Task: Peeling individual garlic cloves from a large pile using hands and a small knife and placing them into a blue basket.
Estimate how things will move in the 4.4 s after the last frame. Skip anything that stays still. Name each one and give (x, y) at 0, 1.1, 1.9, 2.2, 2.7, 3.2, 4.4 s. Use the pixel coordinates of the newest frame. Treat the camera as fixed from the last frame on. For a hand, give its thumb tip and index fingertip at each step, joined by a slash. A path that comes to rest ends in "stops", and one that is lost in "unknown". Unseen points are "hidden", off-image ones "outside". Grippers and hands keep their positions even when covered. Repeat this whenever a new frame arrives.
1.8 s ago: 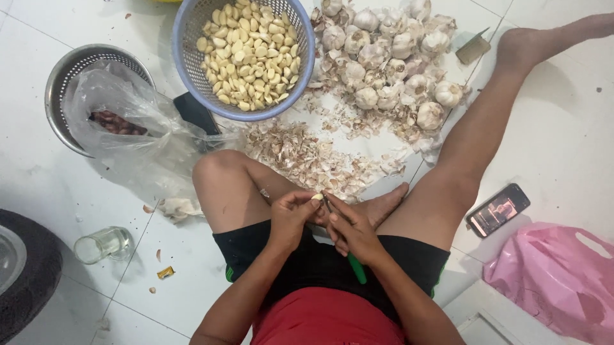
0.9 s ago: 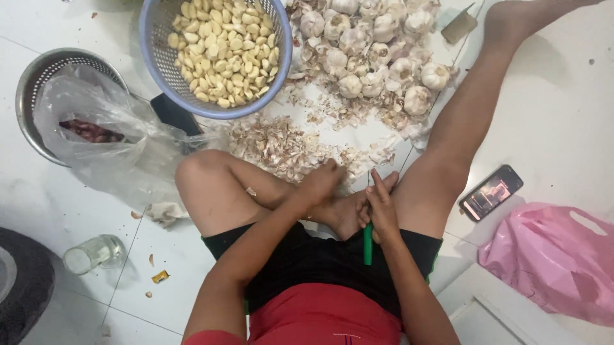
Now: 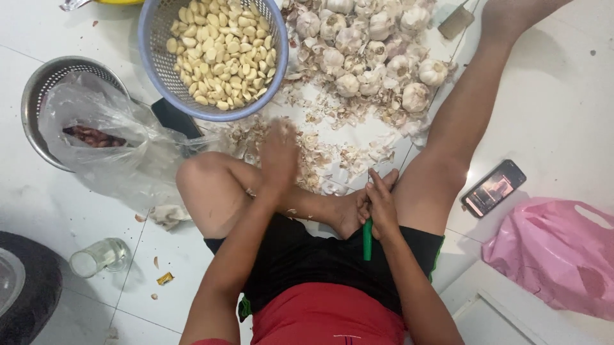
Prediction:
small green-handled knife: (367, 222) (335, 242) (328, 242) (325, 242) (328, 237) (329, 237) (332, 245)
garlic clove: hidden (314, 191) (310, 193) (308, 192) (307, 188) (306, 184) (301, 196)
left hand: (289, 126)/(276, 120) (309, 190)/(312, 187) (308, 191)/(307, 191) (308, 191)/(306, 190) (304, 189)/(301, 184) (304, 186)/(307, 178) (304, 199)/(301, 192)
right hand: (368, 183)/(371, 169) (322, 209)/(315, 184) (318, 211)/(310, 187) (316, 209)/(310, 186) (324, 204)/(314, 184) (325, 202)/(315, 182) (322, 218)/(310, 193)

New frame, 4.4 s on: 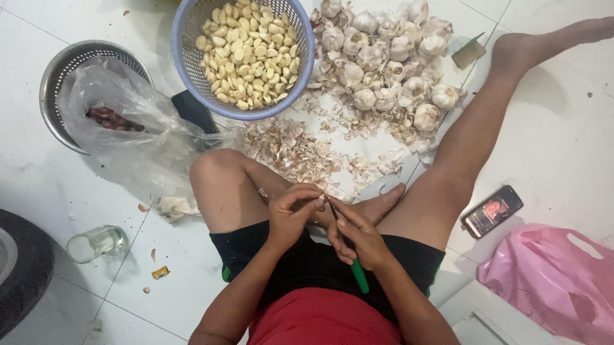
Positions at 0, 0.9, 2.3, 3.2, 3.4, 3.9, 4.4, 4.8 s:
small green-handled knife: (348, 247) (347, 248) (343, 246) (349, 246) (343, 247) (342, 247) (367, 235) (372, 230)
garlic clove: (321, 197) (321, 198) (319, 197) (309, 190) (317, 194) (322, 196) hidden hidden
left hand: (324, 201)/(322, 194) (322, 203)/(322, 197) (318, 202)/(320, 189) (309, 193)/(310, 183) (317, 197)/(314, 189) (322, 202)/(321, 194) (270, 111)/(256, 95) (358, 131)/(358, 125)
right hand: (340, 220)/(329, 195) (338, 217)/(328, 194) (331, 223)/(324, 195) (340, 214)/(336, 188) (335, 219)/(329, 191) (334, 212)/(325, 190) (366, 199)/(362, 183) (375, 194)/(372, 182)

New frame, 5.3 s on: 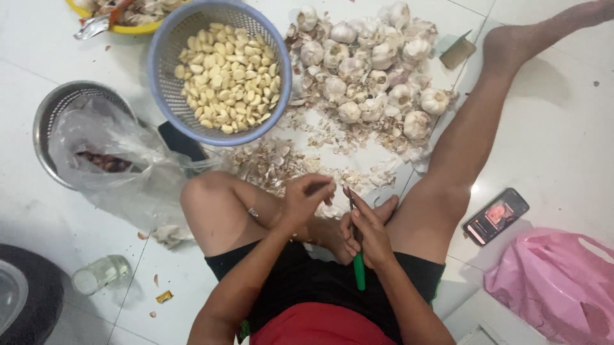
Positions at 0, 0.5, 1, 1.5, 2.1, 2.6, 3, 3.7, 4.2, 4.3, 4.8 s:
small green-handled knife: (356, 242) (334, 267) (331, 268) (327, 270) (332, 271) (334, 274) (330, 270) (328, 265) (332, 269) (328, 268) (327, 271)
garlic clove: (332, 184) (312, 218) (304, 222) (300, 216) (303, 215) (297, 220) (301, 220) (303, 214) (295, 216) (296, 220) (293, 224)
left hand: (334, 188)/(332, 180) (312, 221)/(311, 215) (302, 225)/(304, 219) (301, 224)/(303, 219) (298, 219)/(301, 211) (295, 227)/(299, 220) (295, 220)/(300, 216) (304, 217)/(302, 209) (296, 219)/(297, 211) (298, 223)/(297, 212) (294, 228)/(295, 220)
right hand: (354, 210)/(349, 188) (325, 236)/(315, 210) (320, 237)/(311, 213) (321, 234)/(309, 213) (322, 241)/(313, 213) (316, 245)/(306, 218) (319, 236)/(306, 214) (320, 229)/(309, 208) (320, 236)/(313, 208) (315, 241)/(309, 211) (309, 248)/(301, 217)

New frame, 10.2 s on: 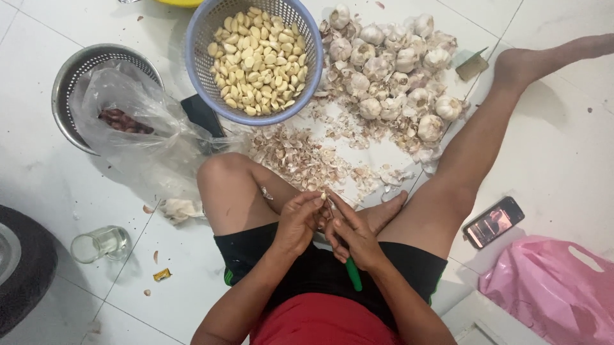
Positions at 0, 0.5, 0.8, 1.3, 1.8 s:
small green-handled knife: (345, 248) (358, 239) (379, 236) (384, 230) (368, 245)
garlic clove: (323, 196) (276, 129) hidden hidden hidden
left hand: (320, 200)/(322, 194) (274, 132)/(279, 136) (342, 130)/(343, 130) (374, 160)/(376, 158) (337, 194)/(338, 189)
right hand: (336, 219)/(331, 190) (354, 204)/(349, 186) (381, 201)/(378, 188) (391, 196)/(385, 186) (366, 214)/(361, 193)

